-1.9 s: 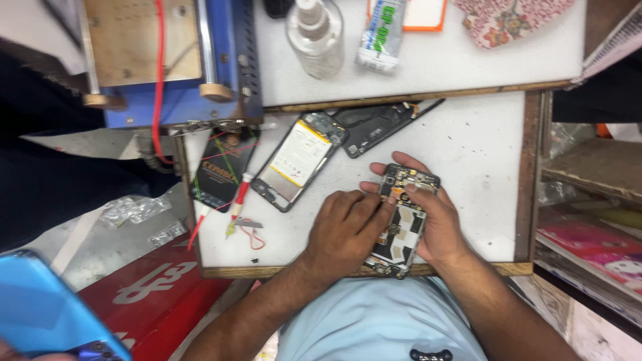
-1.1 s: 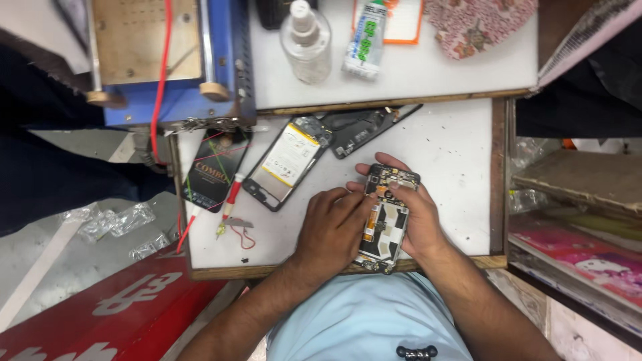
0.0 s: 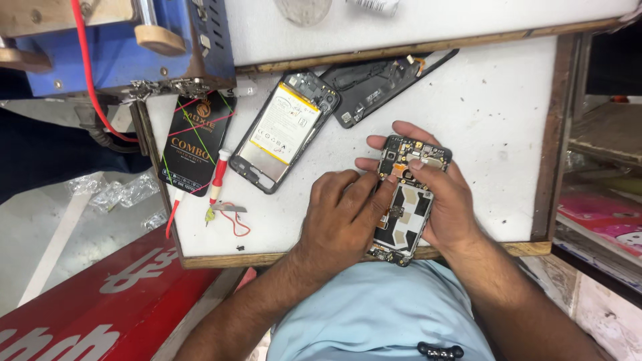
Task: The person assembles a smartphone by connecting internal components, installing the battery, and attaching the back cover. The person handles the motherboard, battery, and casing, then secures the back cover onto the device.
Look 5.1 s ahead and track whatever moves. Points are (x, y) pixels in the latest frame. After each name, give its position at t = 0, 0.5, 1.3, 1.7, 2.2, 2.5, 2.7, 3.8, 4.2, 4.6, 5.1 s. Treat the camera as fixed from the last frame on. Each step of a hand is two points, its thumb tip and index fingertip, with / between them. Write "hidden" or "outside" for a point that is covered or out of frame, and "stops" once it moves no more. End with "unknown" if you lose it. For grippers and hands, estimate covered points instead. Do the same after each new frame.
opened phone chassis with exposed motherboard: (407, 201) (400, 230) (357, 240) (371, 240) stops
white phone battery with yellow edges: (285, 124) (285, 124) (285, 124) (288, 103) (288, 105) (273, 122) (253, 139) (284, 150) (278, 173) stops
thin black flex cable: hidden hidden hidden hidden hidden hidden hidden hidden (386, 101) (387, 95) (387, 147)
left hand: (380, 206)/(394, 175) (381, 211)/(390, 188) (359, 235)/(367, 193) (302, 134)/(269, 100) (286, 145)/(287, 102) (278, 133)/(265, 94) (261, 152)/(247, 125) (302, 176)/(284, 139) (348, 158)/(340, 127) (348, 138)/(351, 121) (349, 178)/(352, 160)
right hand: (414, 159)/(395, 124) (413, 169)/(392, 129) (443, 162)/(435, 121) (484, 164)/(477, 140) (472, 164)/(463, 146) (465, 173)/(453, 158) (464, 179)/(452, 167) (472, 177)/(461, 155) (420, 77)/(432, 62) (419, 85)/(424, 72) (437, 136)/(435, 129)

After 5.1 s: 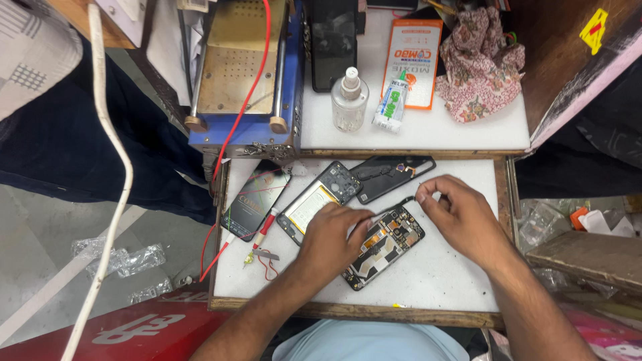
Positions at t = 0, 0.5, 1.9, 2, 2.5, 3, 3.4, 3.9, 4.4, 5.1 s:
thin black flex cable: (392, 208) (390, 262) (384, 267) stops
left hand: (367, 221)/(370, 210) (365, 278)/(375, 261) (351, 302)/(360, 285) (351, 302)/(361, 286) (351, 302)/(361, 285) (347, 304)/(360, 289) (347, 308)/(360, 291) (350, 306)/(360, 287) (344, 301)/(358, 286) (346, 298)/(356, 288)
right hand: (424, 201)/(423, 199) (416, 247)/(415, 234) (405, 257)/(408, 244) (405, 257)/(408, 244) (404, 256)/(406, 248) (405, 259)/(406, 249) (405, 259)/(405, 247) (402, 255)/(404, 247) stops

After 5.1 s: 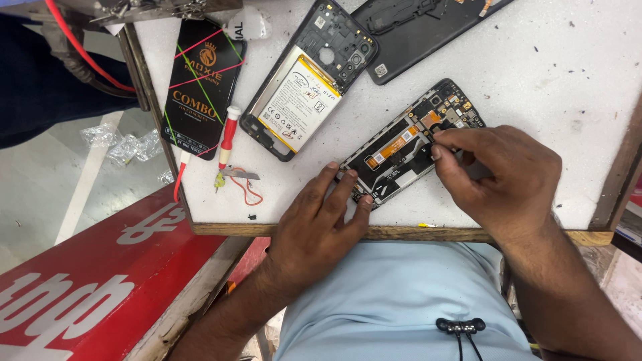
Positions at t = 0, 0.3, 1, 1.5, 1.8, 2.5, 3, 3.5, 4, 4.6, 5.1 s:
opened phone chassis with exposed motherboard: (412, 143) (409, 148) (409, 148) (415, 143) (412, 146) (416, 142) (419, 145) (421, 140) (419, 144) (419, 153) (412, 130)
thin black flex cable: (404, 164) (405, 166) (409, 170) (435, 146) (434, 143) (431, 142) (425, 149) (426, 147) hidden hidden hidden
left hand: (352, 211)/(366, 199) (357, 228)/(361, 203) (348, 220)/(369, 204) (419, 169)/(429, 144) (415, 165)/(429, 141) (411, 166)/(423, 138) (408, 178)/(419, 153) (406, 180)/(419, 156) (406, 186)/(417, 162) (402, 155)/(418, 134) (400, 133)/(414, 120)
right hand: (438, 146)/(445, 135) (438, 144)/(445, 133) (441, 151)/(447, 135) (449, 145)/(457, 126) (464, 136)/(463, 129) (448, 161)/(437, 143) (459, 163)/(441, 141) (461, 161)/(446, 139) (452, 174)/(441, 149) (431, 146)/(422, 122) (424, 119)/(423, 100)

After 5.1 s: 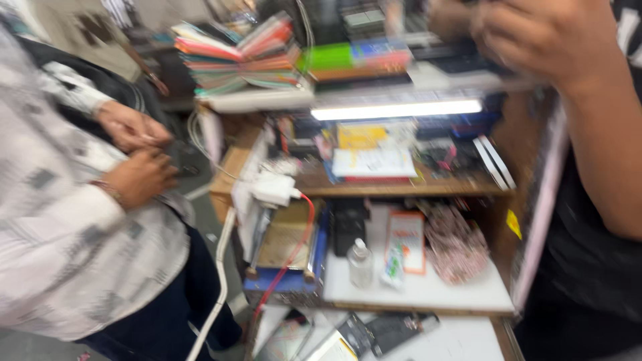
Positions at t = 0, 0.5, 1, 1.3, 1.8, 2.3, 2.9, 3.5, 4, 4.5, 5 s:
opened phone chassis with exposed motherboard: (392, 351) (385, 334) outside (390, 350) (392, 350) (391, 349) (393, 348) (392, 347) (393, 351) (391, 352) (392, 356)
thin black flex cable: hidden hidden (398, 358) (396, 350) (394, 348) (395, 348) hidden hidden hidden hidden (386, 347)
left hand: (384, 350)/(390, 339) (384, 357)/(390, 349) outside outside/(392, 353) outside/(389, 352) outside/(389, 351) (386, 357)/(393, 336) (387, 357)/(397, 329) (396, 346)/(400, 331) (393, 345)/(399, 335) outside/(371, 357)
right hand: (400, 345)/(396, 330) (405, 356)/(399, 337) outside/(410, 355) outside/(401, 347) outside/(399, 345) (422, 358)/(406, 338) outside/(402, 346) (426, 356)/(411, 336) (424, 357)/(411, 340) stops

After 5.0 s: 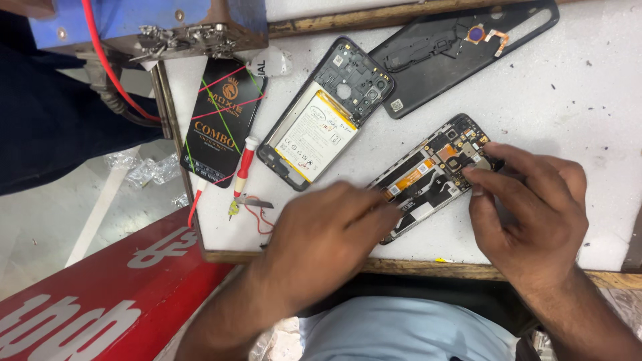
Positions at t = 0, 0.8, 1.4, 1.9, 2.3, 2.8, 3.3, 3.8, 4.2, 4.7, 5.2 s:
thin black flex cable: (426, 195) (414, 208) (411, 212) (448, 221) (419, 248) (444, 230) (443, 186) (447, 186) (446, 182) stops
left hand: (376, 233)/(396, 213) (378, 260)/(382, 231) (377, 259)/(377, 241) (389, 275)/(371, 230) (412, 262)/(394, 187) (443, 255)/(439, 242) (427, 219)/(441, 191) (427, 220)/(440, 189) (428, 219)/(437, 189) stops
right hand: (484, 190)/(473, 172) (431, 208)/(436, 181) (426, 204)/(436, 192) (477, 226)/(494, 226) (431, 261)/(434, 231) (458, 218)/(453, 216) (504, 184)/(506, 158) (462, 202)/(458, 174) (466, 203)/(455, 174) (485, 199)/(468, 169) (477, 206)/(460, 174)

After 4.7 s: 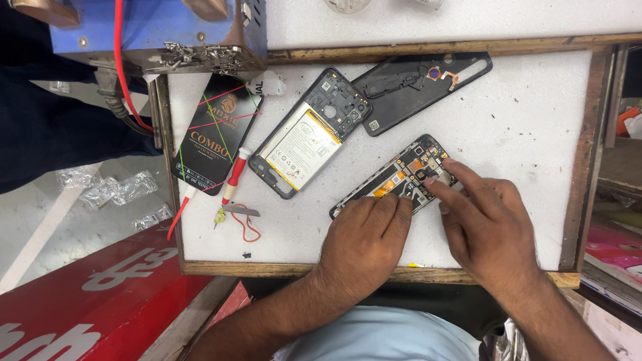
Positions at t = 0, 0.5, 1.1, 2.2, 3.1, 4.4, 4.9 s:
thin black flex cable: (413, 191) (412, 190) (392, 205) (383, 205) stops
left hand: (399, 223)/(404, 197) (399, 222)/(404, 198) (347, 247)/(364, 227) (347, 245)/(359, 228) (340, 249)/(360, 233) (348, 237)/(364, 223) (348, 241)/(363, 227)
right hand: (444, 210)/(430, 183) (438, 216)/(424, 188) (430, 212)/(421, 186) (383, 256)/(374, 227) (385, 253)/(372, 228) (388, 248)/(374, 223) (389, 250)/(377, 226)

